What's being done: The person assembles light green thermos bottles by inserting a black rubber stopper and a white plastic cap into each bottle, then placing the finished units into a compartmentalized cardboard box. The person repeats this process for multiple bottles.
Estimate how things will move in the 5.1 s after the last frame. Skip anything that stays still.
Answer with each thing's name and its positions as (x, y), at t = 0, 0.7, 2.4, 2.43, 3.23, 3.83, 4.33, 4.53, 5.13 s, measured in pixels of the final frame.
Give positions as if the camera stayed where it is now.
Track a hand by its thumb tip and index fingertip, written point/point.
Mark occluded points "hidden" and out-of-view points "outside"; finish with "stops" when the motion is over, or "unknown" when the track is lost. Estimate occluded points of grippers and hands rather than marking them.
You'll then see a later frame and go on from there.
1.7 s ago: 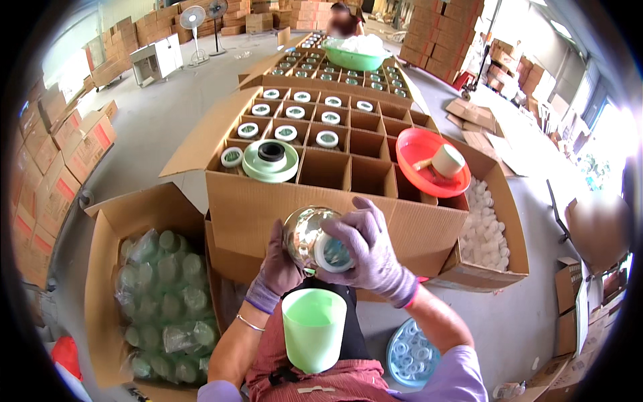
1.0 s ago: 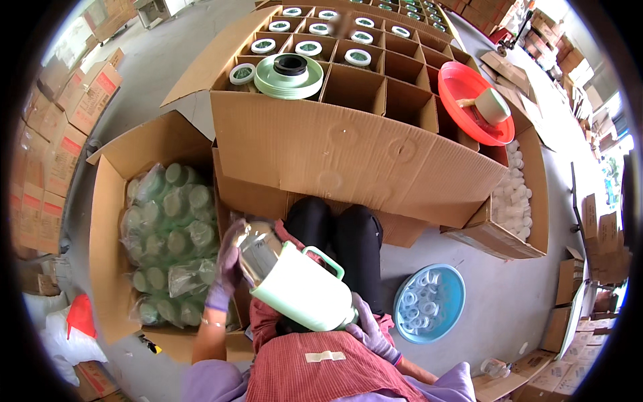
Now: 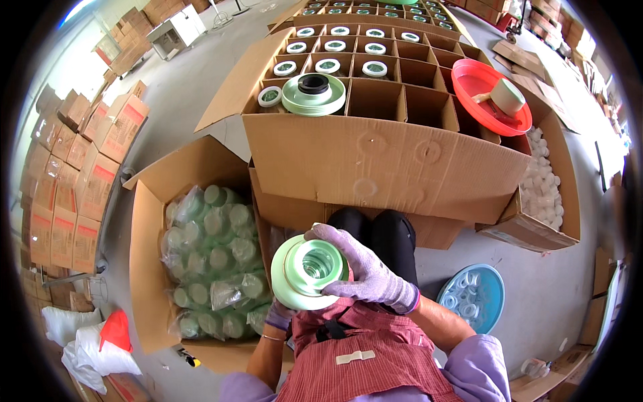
light green thermos body: (306, 273) (356, 277) (364, 288) (362, 289) (378, 300) (383, 310) (342, 314) (327, 320) (331, 329)
silver glass liner: (318, 264) (360, 260) hidden hidden hidden hidden (333, 314) (317, 316) (322, 324)
green base cap with black center: (313, 91) (313, 91) (371, 229) (364, 232) (400, 278) (415, 351) (419, 375) (419, 375) (405, 374)
left hand: (308, 286)/(307, 271) (368, 260)/(353, 246) (367, 267)/(386, 235) (360, 273)/(377, 239) (346, 262)/(351, 250) (366, 287)/(369, 292) (333, 296)/(339, 286) (323, 297)/(326, 286) (294, 320)/(295, 306)
right hand: (323, 295)/(319, 227) (375, 201)/(378, 190) (377, 220)/(368, 214) (379, 222)/(371, 221) (398, 285)/(385, 247) (409, 291)/(409, 286) (443, 349)/(443, 348) (400, 387)/(407, 393) (396, 370)/(408, 378)

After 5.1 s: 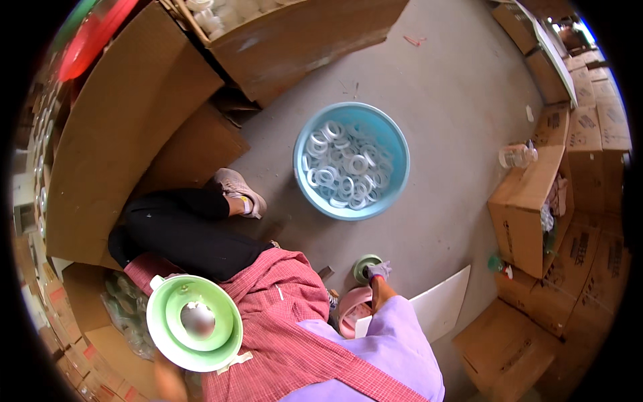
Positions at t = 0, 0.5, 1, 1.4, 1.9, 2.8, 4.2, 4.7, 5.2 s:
light green thermos body: (195, 323) (204, 315) (198, 294) (187, 301) (196, 295) (128, 260) (115, 263) (144, 263) (141, 264)
silver glass liner: (198, 319) (207, 312) (202, 280) hidden hidden hidden hidden hidden hidden
green base cap with black center: (369, 268) (348, 273) (141, 279) (147, 296) (158, 289) (153, 216) (113, 235) (128, 239) (126, 241)
light green cup lid: (108, 7) (108, 7) (108, 7) (108, 7) (108, 7) (108, 7) (108, 7) (113, 10) (83, 38)
left hand: (169, 337)/(163, 325) (183, 303)/(176, 289) (173, 294)/(180, 281) (175, 289)/(186, 278) (179, 283)/(192, 272) (115, 279)/(106, 267) (92, 277)/(96, 266) (120, 278)/(126, 274) (119, 279)/(124, 273)
right hand: (365, 266)/(387, 262) (354, 266)/(365, 252) (207, 283)/(194, 272) (182, 318)/(176, 233) (212, 306)/(170, 239) (138, 219)/(137, 185) (80, 186)/(57, 171) (119, 16)/outside (140, 9)/outside

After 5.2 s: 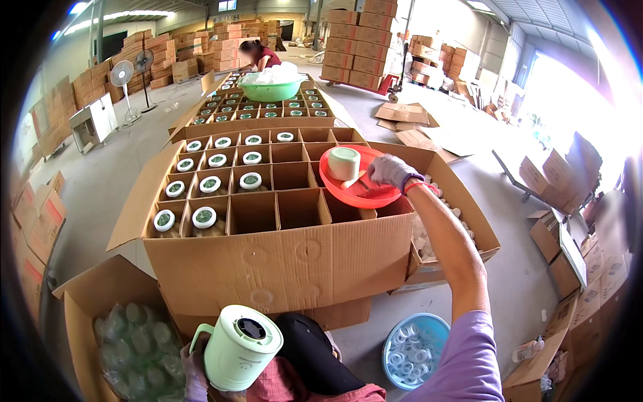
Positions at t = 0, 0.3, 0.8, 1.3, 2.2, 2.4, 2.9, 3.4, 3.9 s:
light green thermos body: (240, 351) (241, 350) (243, 358) (255, 367) (270, 382) (233, 358) (211, 334) (234, 319) (244, 321)
green base cap with black center: (251, 329) (255, 331) (260, 343) (269, 348) (258, 349) hidden hidden hidden hidden
small red-handled tool: (368, 182) (366, 172) (259, 294) (276, 354) (374, 171) (372, 181) stops
white plastic stopper: hidden hidden hidden hidden hidden hidden hidden (430, 224) (299, 314)
left hand: (199, 341)/(210, 342) (202, 338)/(212, 340) (211, 331)/(226, 338) (224, 355)/(234, 357) (237, 385)/(242, 377) (213, 369)/(212, 360) (216, 344)/(217, 338) (227, 350)/(234, 339) (247, 360)/(249, 349)
right hand: (370, 182)/(370, 175) (372, 180)/(375, 172) (281, 340)/(272, 338) (271, 354)/(262, 340) (369, 180)/(378, 173) (385, 164)/(385, 162) (396, 226)/(396, 211) (426, 233)/(427, 208) (294, 320)/(292, 286)

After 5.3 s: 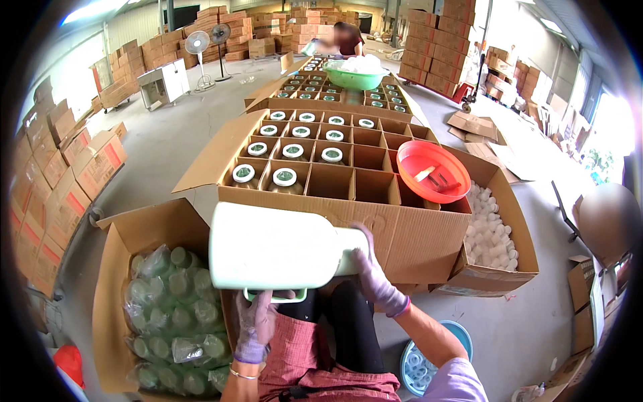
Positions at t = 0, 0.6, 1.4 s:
light green thermos body: (276, 248) (329, 346) (314, 351)
light green cup lid: (351, 251) (325, 329) (328, 317)
left hand: (272, 297)/(273, 283) (304, 350)/(302, 333) (181, 268)/(180, 265)
right hand: (354, 251)/(345, 230) (318, 331)/(302, 309) (327, 297)/(318, 285)

